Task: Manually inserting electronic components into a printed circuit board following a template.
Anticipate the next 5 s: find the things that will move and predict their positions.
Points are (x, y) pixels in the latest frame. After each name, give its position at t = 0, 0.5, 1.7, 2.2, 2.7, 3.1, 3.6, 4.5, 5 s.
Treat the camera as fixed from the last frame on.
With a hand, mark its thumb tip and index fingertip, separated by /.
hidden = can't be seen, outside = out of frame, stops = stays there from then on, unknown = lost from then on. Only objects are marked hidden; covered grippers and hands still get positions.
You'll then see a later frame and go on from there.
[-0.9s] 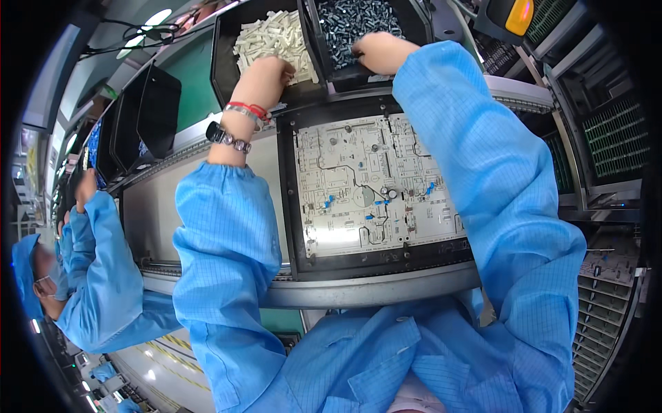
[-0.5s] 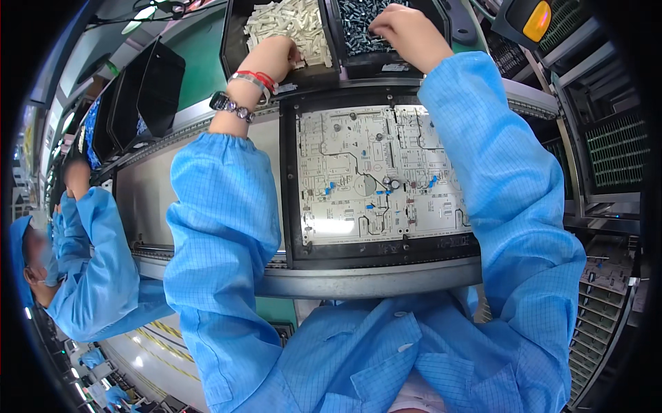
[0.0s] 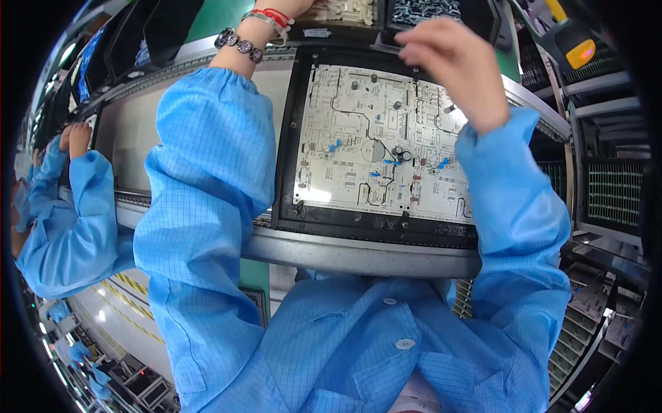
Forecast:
white plastic connector: hidden (315, 69) (327, 88) (371, 110) (362, 116) (355, 121) (355, 121) hidden hidden
white plastic connector: hidden hidden hidden hidden hidden hidden hidden (382, 104) (374, 89)
left hand: outside (297, 66)/(293, 48) (313, 99)/(319, 78) (367, 106)/(382, 86) (373, 113)/(380, 104) (348, 29)/(352, 24) (337, 16)/(340, 16) (385, 119)/(390, 108) (390, 103)/(398, 80)
right hand: (414, 50)/(405, 39) (355, 175)/(353, 165) (395, 110)/(378, 91) (502, 20)/(493, 11) unknown

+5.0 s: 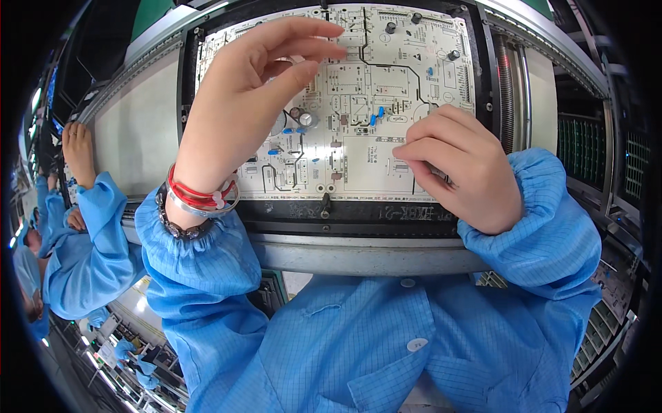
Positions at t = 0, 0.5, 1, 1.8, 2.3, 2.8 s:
white plastic connector: (294, 60) (362, 95) (420, 121) (327, 72) (288, 90) (365, 55)
left hand: (321, 74)/(332, 35) (360, 120)/(382, 24) (391, 146)/(433, 89) (321, 88)/(332, 55) (321, 113)/(323, 75) (351, 76)/(358, 35)
right hand: (418, 162)/(411, 154) (416, 160)/(409, 128) (431, 117)/(403, 105) (375, 139)/(368, 123) (378, 152)/(367, 141) (423, 154)/(405, 101)

